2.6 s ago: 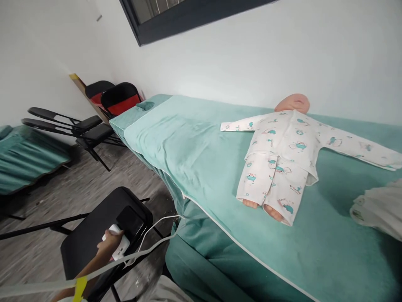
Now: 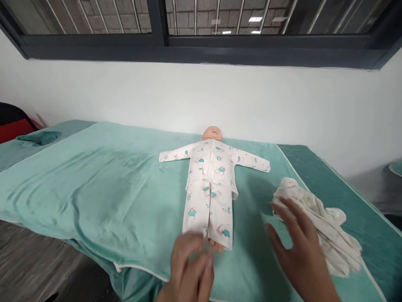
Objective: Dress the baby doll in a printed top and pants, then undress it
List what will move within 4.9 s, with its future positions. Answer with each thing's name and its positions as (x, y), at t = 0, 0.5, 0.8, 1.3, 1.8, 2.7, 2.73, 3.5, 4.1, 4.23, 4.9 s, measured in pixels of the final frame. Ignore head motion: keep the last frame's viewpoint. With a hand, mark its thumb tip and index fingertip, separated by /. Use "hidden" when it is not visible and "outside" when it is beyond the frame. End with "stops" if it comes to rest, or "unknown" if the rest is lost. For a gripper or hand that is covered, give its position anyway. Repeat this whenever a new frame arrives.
left hand: (204, 252)/(212, 248) (207, 143)/(216, 139) (206, 144)/(215, 140) (207, 142)/(215, 139) (208, 145)/(215, 146) (212, 151)/(215, 150) (212, 151)/(215, 150) (211, 163)/(212, 162) (211, 160)/(211, 162) (213, 159)/(209, 161) (202, 149)/(202, 146)
right hand: (272, 223)/(272, 203) (211, 140)/(215, 143) (210, 142)/(215, 143) (214, 140)/(215, 144) (219, 138)/(220, 141) (216, 153)/(215, 145) (216, 153)/(215, 146) (215, 151)/(214, 150) (214, 152)/(212, 151) (214, 151)/(212, 152) (230, 145)/(229, 148)

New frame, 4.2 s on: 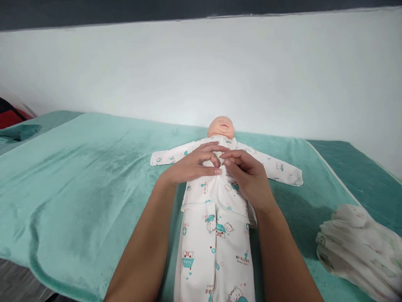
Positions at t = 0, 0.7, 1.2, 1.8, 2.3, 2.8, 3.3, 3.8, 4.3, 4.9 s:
baby doll: (219, 185) (219, 185) (219, 185) (219, 185) (214, 178) (217, 178) (230, 173) (221, 177) (224, 172) (224, 173)
printed baby top: (220, 174) (222, 175) (217, 174) (219, 172) (217, 172) (218, 173) (198, 176) (218, 171) (223, 176) (229, 177)
left hand: (223, 171)/(216, 173) (206, 152)/(207, 148) (190, 145)/(196, 141) (182, 145)/(185, 142) (183, 146)/(186, 145) (181, 146)/(184, 144) (176, 147)/(183, 143) (177, 153)/(185, 142) (174, 155)/(176, 144) (258, 164)/(254, 161)
right hand: (225, 159)/(221, 159) (251, 147)/(247, 152) (244, 156)/(237, 147) (259, 153)/(248, 146) (194, 153)/(193, 148) (192, 154)/(191, 155) (204, 141)/(203, 144) (193, 147)/(189, 147) (260, 164)/(251, 153) (268, 161)/(261, 153)

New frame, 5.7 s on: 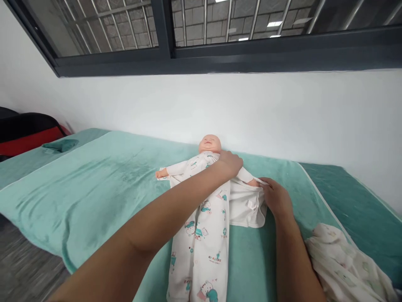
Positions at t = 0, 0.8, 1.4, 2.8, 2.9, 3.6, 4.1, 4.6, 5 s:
baby doll: (206, 186) (206, 187) (206, 185) (197, 204) stops
printed baby pants: (201, 235) (201, 235) (201, 235) (197, 244) (197, 246) (195, 262) (191, 270) (195, 264) (196, 263)
left hand: (229, 169)/(235, 166) (235, 174)/(240, 168) (205, 160)/(209, 158) (189, 199)/(185, 191) (188, 207)/(185, 194) (184, 220)/(176, 224) outside/(184, 239) (188, 287)/(195, 242) (190, 298)/(196, 250)
right hand: (265, 185)/(257, 179) (268, 178)/(266, 174) (247, 175)/(244, 172) (222, 211)/(228, 202) (221, 218)/(229, 210) (217, 235)/(228, 246) outside/(217, 247) (193, 297)/(216, 250) (201, 285)/(217, 252)

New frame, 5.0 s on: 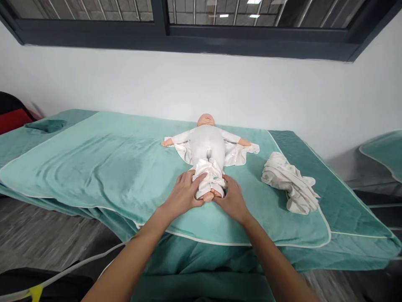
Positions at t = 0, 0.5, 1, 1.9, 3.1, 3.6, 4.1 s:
baby doll: (207, 144) (207, 144) (207, 144) (207, 144) (195, 135) (151, 124) (138, 126)
printed baby pants: (209, 179) (211, 183) (208, 214) (158, 192) (161, 168) stops
left hand: (206, 200)/(207, 174) (203, 193)/(206, 178) (192, 210)/(202, 197) (133, 140)/(113, 150) (201, 137)/(203, 139) (145, 122)/(151, 129) (129, 127)/(133, 137)
right hand: (211, 192)/(219, 176) (215, 190)/(223, 189) (218, 221)/(223, 219) (146, 156)/(153, 132) unknown

